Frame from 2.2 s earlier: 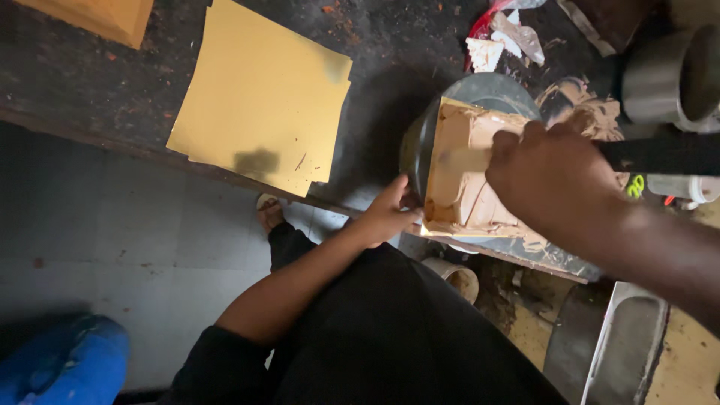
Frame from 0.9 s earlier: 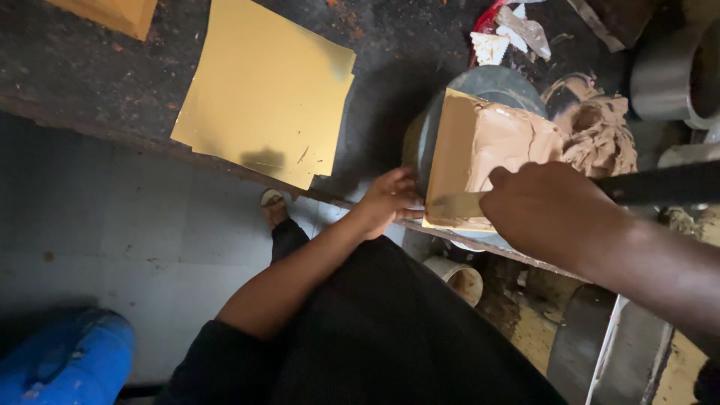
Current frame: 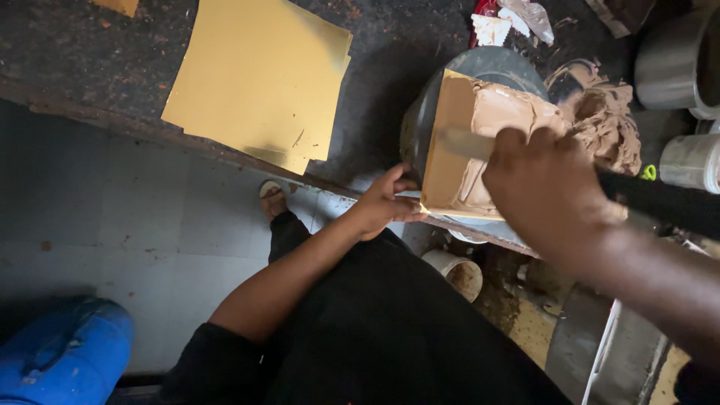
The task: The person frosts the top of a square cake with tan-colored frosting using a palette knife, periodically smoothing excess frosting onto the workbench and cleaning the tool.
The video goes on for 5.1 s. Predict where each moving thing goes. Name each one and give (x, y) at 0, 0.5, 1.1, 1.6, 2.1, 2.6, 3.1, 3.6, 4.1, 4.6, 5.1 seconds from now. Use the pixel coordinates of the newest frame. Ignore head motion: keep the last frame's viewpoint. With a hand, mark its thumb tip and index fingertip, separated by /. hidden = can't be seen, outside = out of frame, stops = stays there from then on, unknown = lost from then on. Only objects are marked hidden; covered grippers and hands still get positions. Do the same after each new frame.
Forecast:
square frosted cake on gold board: (491, 141) (487, 153) (494, 144) (458, 162) (427, 113) (426, 101) (434, 103) (433, 122) (396, 123) (377, 149) (373, 138)
round grey cake turntable: (484, 137) (481, 138) (482, 142) (454, 144) (427, 118) (426, 115) (432, 115) (431, 132) (391, 131) (375, 149) (382, 140)
black-handled palette knife: (585, 180) (519, 107) (578, 187) (617, 262) (569, 259) (496, 248) (511, 270) (539, 242) (538, 243) (581, 168) (581, 168)
left hand: (414, 207)/(411, 167) (417, 213)/(408, 167) (410, 206)/(403, 168) (403, 228)/(401, 170) (408, 208)/(403, 187) (416, 208)/(407, 197) (415, 212)/(405, 198) (395, 121)/(399, 117) (319, 93)/(335, 96) (314, 93)/(316, 86) (292, 89)/(308, 80)
right hand: (532, 182)/(534, 165) (526, 128)/(518, 126) (511, 208)/(512, 211) (596, 276)/(591, 250) (528, 259)/(525, 245) (466, 269)/(463, 252) (487, 259)/(480, 244) (504, 244)/(511, 228) (503, 256)/(513, 248) (523, 136)/(519, 126) (552, 128)/(526, 98)

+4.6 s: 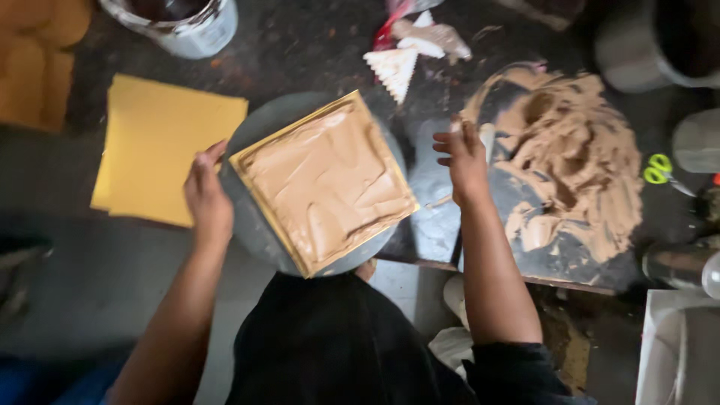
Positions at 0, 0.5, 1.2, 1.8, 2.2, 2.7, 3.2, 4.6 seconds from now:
square frosted cake on gold board: (324, 183) (317, 175) (325, 163) (325, 163) (325, 163) (286, 162) (286, 175) (297, 151)
round grey cake turntable: (313, 185) (318, 176) (324, 168) (324, 168) (324, 168) (287, 166) (288, 178) (301, 161)
black-handled palette knife: (484, 152) (484, 152) (484, 152) (509, 177) (442, 161) (392, 192) stops
white triangular serrated icing comb: (393, 70) (393, 70) (488, 118) (547, 247) (524, 233) (428, 170) (403, 126) (458, 189)
left hand: (199, 158)/(222, 149) (184, 159)/(217, 146) (258, 235)/(247, 210) (484, 238)/(459, 204) (394, 212)/(379, 188) (238, 242)/(206, 207) (276, 229)/(180, 185) (214, 219)/(192, 194)
right hand: (453, 139)/(458, 128) (453, 127)/(439, 103) (501, 136)/(509, 123) (557, 264)/(558, 257) (533, 256)/(545, 234) (437, 201)/(432, 191) (409, 159)/(402, 161) (463, 222)/(460, 223)

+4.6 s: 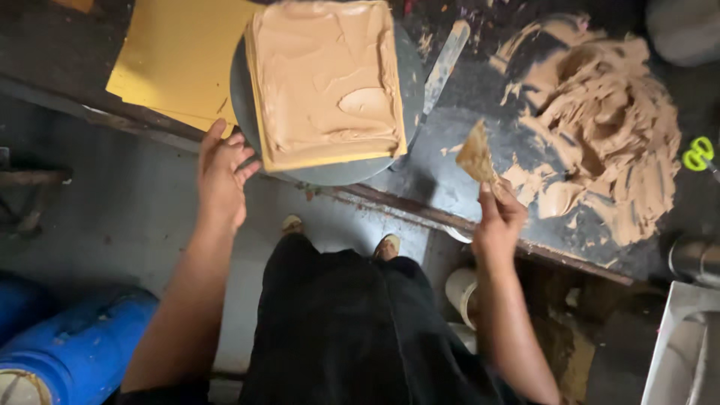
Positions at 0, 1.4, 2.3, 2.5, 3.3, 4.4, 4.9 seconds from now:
square frosted cake on gold board: (326, 81) (322, 88) (308, 90) (311, 88) (320, 86) (317, 96) (319, 90)
round grey cake turntable: (327, 96) (323, 95) (309, 97) (314, 95) (320, 92) (317, 102) (317, 96)
white triangular serrated icing comb: (477, 155) (490, 154) (404, 110) (360, 167) (448, 143) (391, 150) (398, 177)
left hand: (234, 145)/(215, 124) (273, 158)/(212, 113) (302, 176)/(224, 109) (303, 173)/(227, 109) (235, 132)/(212, 101) (277, 167)/(241, 122) (285, 168)/(246, 126)
right hand: (479, 188)/(475, 190) (492, 190)/(495, 179) (412, 145)/(407, 142) (377, 197)/(369, 190) (458, 181)/(454, 191) (390, 175)/(386, 180) (409, 214)/(405, 217)

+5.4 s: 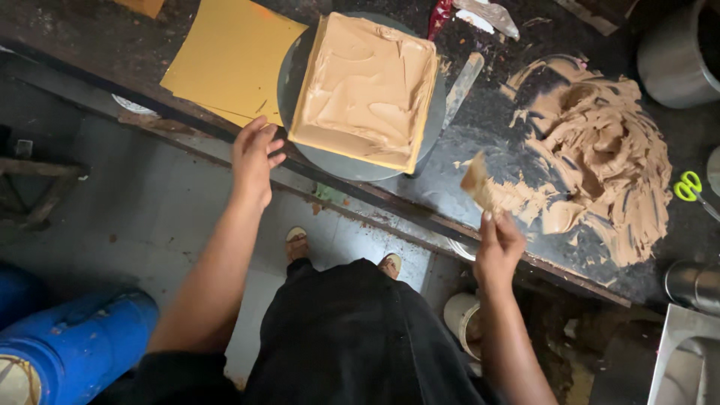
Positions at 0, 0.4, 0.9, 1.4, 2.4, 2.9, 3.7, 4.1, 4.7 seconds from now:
white triangular serrated icing comb: (478, 183) (456, 140) (444, 139) (341, 200) (454, 147) (446, 146) (383, 203) (446, 207) (514, 70)
left hand: (270, 132)/(264, 118) (304, 164)/(274, 124) (317, 173)/(282, 136) (320, 174)/(285, 137) (293, 150)/(285, 132) (307, 166)/(293, 149) (314, 170)/(300, 158) (316, 162)/(281, 133) (314, 151)/(253, 85)
right hand: (482, 217)/(477, 215) (458, 171)/(450, 173) (446, 171)/(439, 172) (374, 223)/(370, 215) (464, 179)/(456, 184) (446, 176)/(442, 170) (394, 232)/(392, 229) (457, 245)/(455, 240) (451, 103)/(458, 106)

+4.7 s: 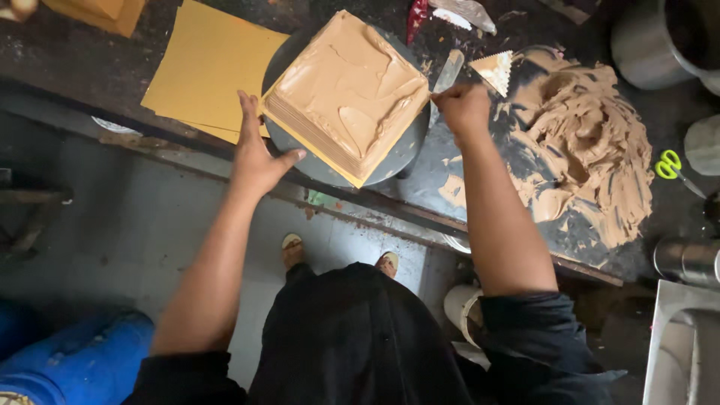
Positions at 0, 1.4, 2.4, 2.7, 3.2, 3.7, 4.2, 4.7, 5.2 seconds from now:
square frosted cake on gold board: (347, 96) (351, 81) (349, 93) (348, 94) (350, 88) (348, 76) (352, 91) (352, 96) (356, 86)
round grey cake turntable: (345, 104) (349, 88) (347, 100) (346, 99) (349, 95) (343, 87) (350, 98) (350, 102) (354, 93)
left hand: (302, 151)/(236, 88) (281, 137)/(228, 84) (319, 158)/(252, 105) (322, 160)/(254, 110) (327, 158)/(259, 114) (275, 125)/(228, 80) (317, 169)/(265, 95) (333, 176)/(269, 109) (342, 170)/(275, 117)
right hand: (434, 97)/(442, 100) (499, 164)/(506, 138) (437, 95)/(440, 96) (430, 103)/(433, 106) (367, 221)/(369, 209) (467, 169)/(490, 141) (443, 122)/(446, 125) (435, 119)/(437, 123) (365, 195)/(368, 194)

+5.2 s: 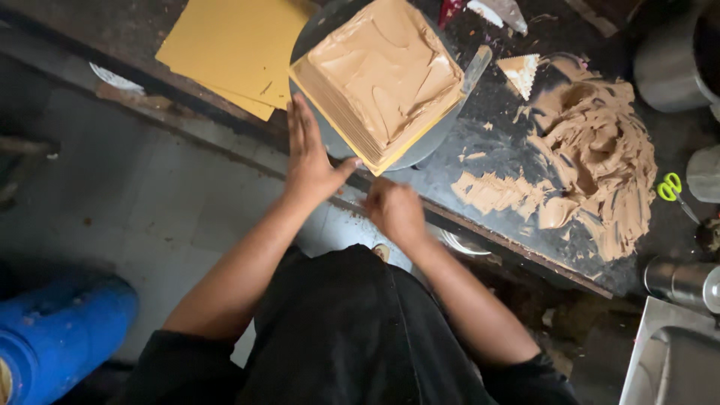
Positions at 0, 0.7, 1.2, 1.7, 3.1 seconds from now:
left hand: (359, 162)/(298, 102) (306, 124)/(279, 60) (333, 153)/(288, 75) (336, 155)/(287, 82) (427, 191)/(429, 159)
right hand: (379, 189)/(382, 189) (464, 146)/(471, 146) (455, 124)/(462, 128) (456, 115)/(459, 120) (503, 228)/(532, 198)

